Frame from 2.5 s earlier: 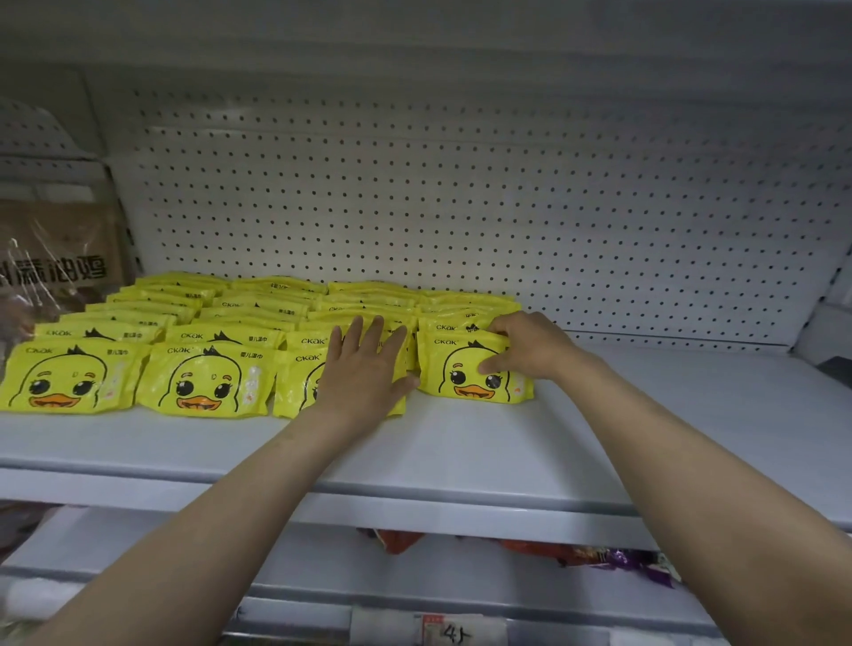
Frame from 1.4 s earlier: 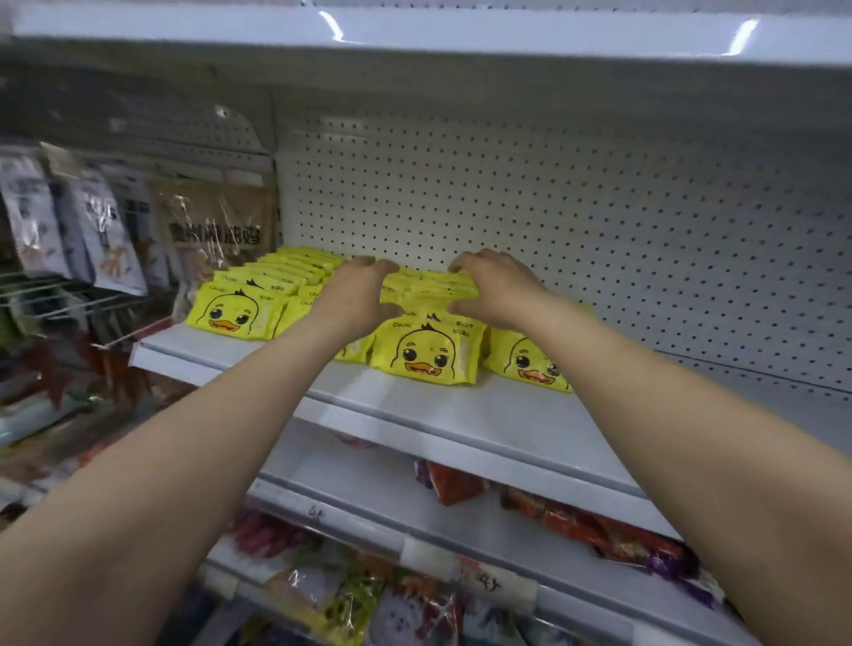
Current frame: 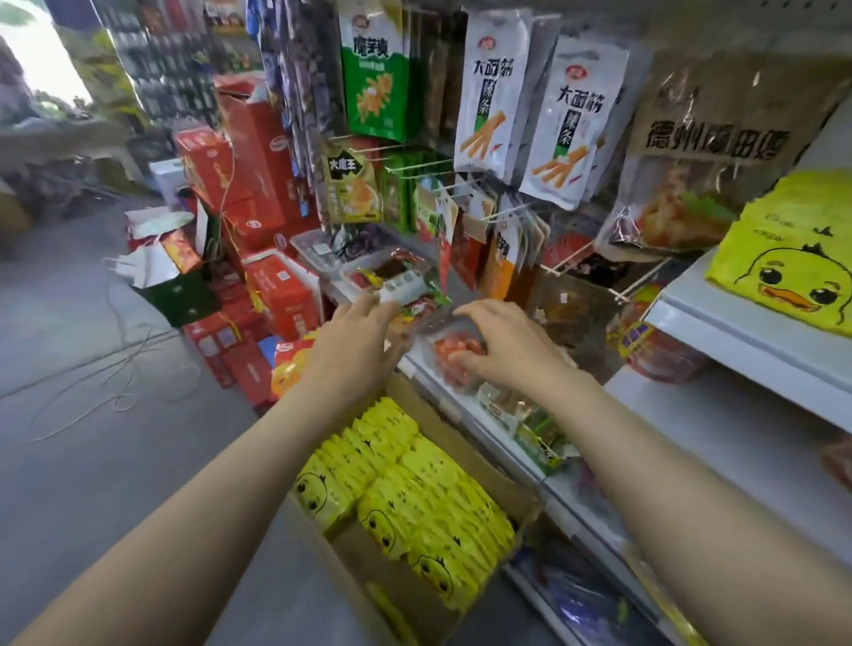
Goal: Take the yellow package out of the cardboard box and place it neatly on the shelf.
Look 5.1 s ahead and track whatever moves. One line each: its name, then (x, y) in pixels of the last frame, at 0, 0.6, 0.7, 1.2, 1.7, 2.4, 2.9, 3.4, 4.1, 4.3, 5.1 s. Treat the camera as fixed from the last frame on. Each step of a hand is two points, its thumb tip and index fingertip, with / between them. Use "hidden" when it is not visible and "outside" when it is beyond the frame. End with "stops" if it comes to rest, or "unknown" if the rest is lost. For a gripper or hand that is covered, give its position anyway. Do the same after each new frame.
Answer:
yellow duck wipes pack: (439, 575) (439, 575) (439, 575) (444, 566) (440, 555) (499, 483) (808, 638) outside outside outside outside
yellow duck wipes pack: (383, 529) (383, 529) (383, 529) (387, 530) (389, 530) (424, 450) (677, 565) outside outside outside outside
left hand: (406, 342)/(398, 304) (387, 450)/(387, 428) (387, 475)/(389, 454) (375, 522)/(389, 498) (378, 515)/(377, 507) (427, 423)/(414, 431) (668, 585)/(658, 535) outside outside outside outside
right hand: (450, 351)/(455, 307) (429, 471)/(439, 452) (428, 500)/(440, 486) (431, 562)/(449, 548) (442, 539)/(451, 543) (523, 473)/(515, 476) (807, 643)/(814, 627) outside outside outside outside

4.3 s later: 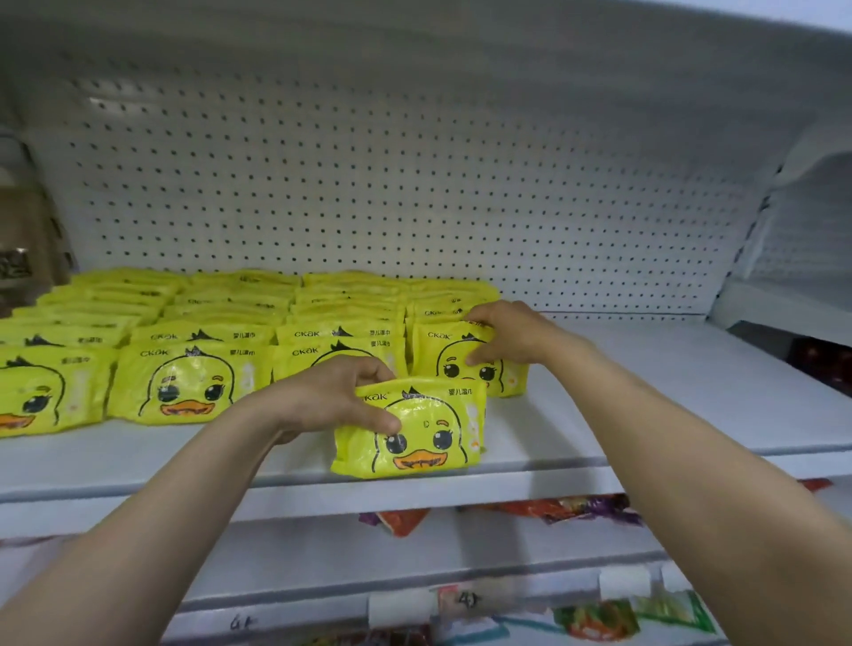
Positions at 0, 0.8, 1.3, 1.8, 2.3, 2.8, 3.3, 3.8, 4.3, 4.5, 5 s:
yellow duck wipes pack: (469, 357) (462, 331) hidden hidden hidden hidden hidden hidden hidden hidden hidden
yellow duck wipes pack: (410, 428) (473, 380) (467, 372) stops
left hand: (399, 430)/(397, 401) (404, 382)/(395, 345) (396, 401)/(392, 355) (391, 394)/(378, 340) outside unknown
right hand: (464, 364)/(464, 317) (478, 383)/(476, 354) (477, 368)/(458, 322) (453, 372)/(433, 324) (62, 434)/(83, 346) unknown

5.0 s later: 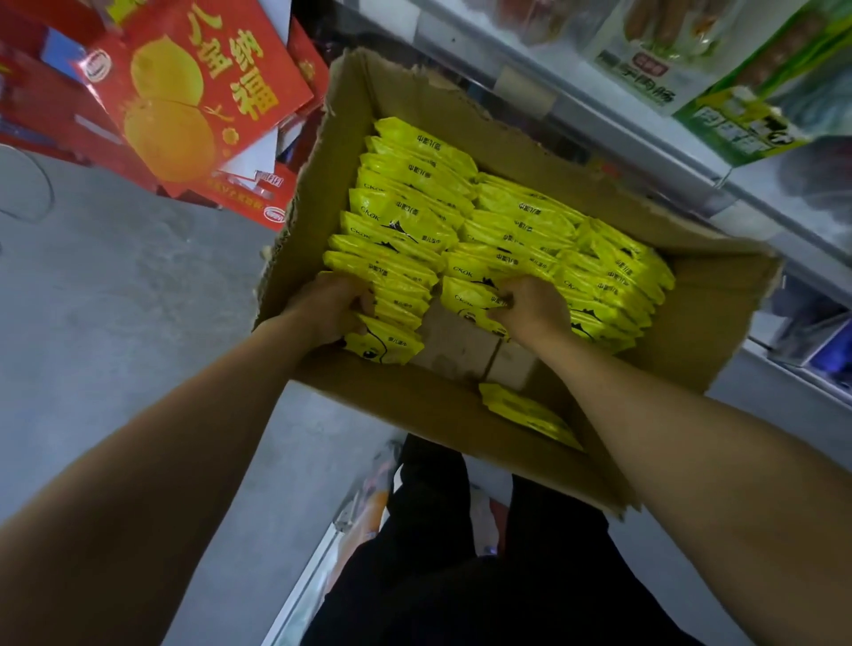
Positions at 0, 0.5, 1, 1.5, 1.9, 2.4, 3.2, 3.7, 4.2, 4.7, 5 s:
yellow duck wipes pack: (479, 308) (571, 296) outside hidden hidden hidden hidden hidden hidden hidden hidden
yellow duck wipes pack: (374, 338) (443, 320) (789, 439) hidden hidden hidden hidden hidden hidden hidden hidden
left hand: (362, 336)/(371, 315) (442, 315)/(421, 314) outside/(813, 422) unknown
right hand: (486, 312)/(498, 301) (587, 291)/(592, 285) outside unknown

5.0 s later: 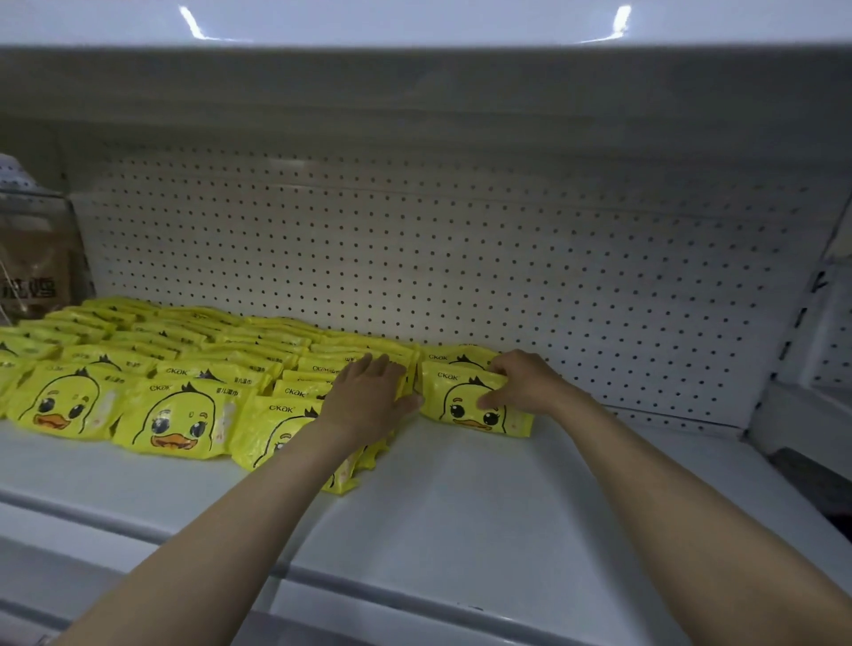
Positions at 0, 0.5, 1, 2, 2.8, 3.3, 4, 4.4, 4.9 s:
yellow duck wipes pack: (477, 401) (463, 382) (457, 382) (438, 380) stops
left hand: (420, 394)/(403, 363) (419, 391)/(403, 366) (413, 384)/(394, 364) outside outside outside outside outside outside
right hand: (476, 408)/(484, 382) (464, 387)/(476, 356) (462, 368)/(466, 337) outside outside outside outside outside outside

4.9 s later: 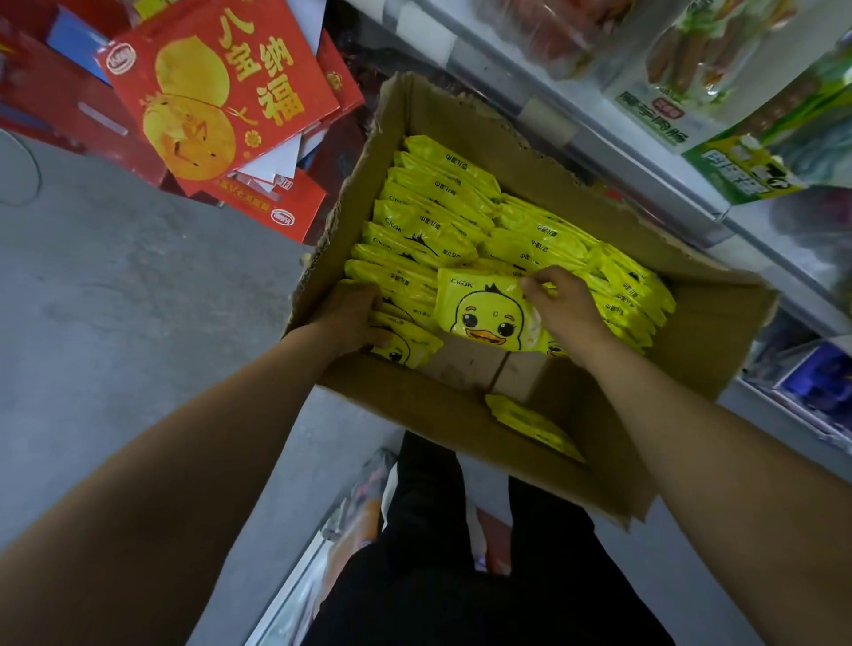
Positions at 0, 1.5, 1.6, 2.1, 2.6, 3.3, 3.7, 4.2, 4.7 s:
yellow duck wipes pack: (491, 312) outside outside hidden hidden hidden hidden hidden hidden
yellow duck wipes pack: (395, 342) outside outside hidden hidden hidden hidden hidden hidden
left hand: (390, 345)/(376, 311) outside outside unknown
right hand: (522, 279)/(524, 283) outside outside unknown

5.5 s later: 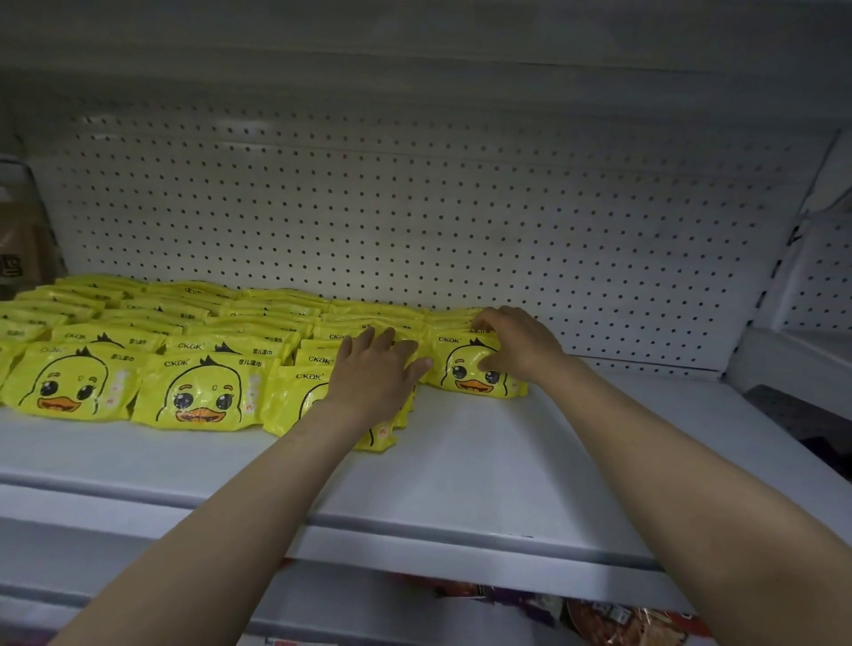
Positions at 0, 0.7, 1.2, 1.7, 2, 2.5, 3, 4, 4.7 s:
left hand: (425, 360)/(412, 340) (329, 319)/(313, 295) outside outside outside outside outside outside outside
right hand: (479, 369)/(474, 325) (383, 311)/(391, 277) outside outside outside outside outside outside outside

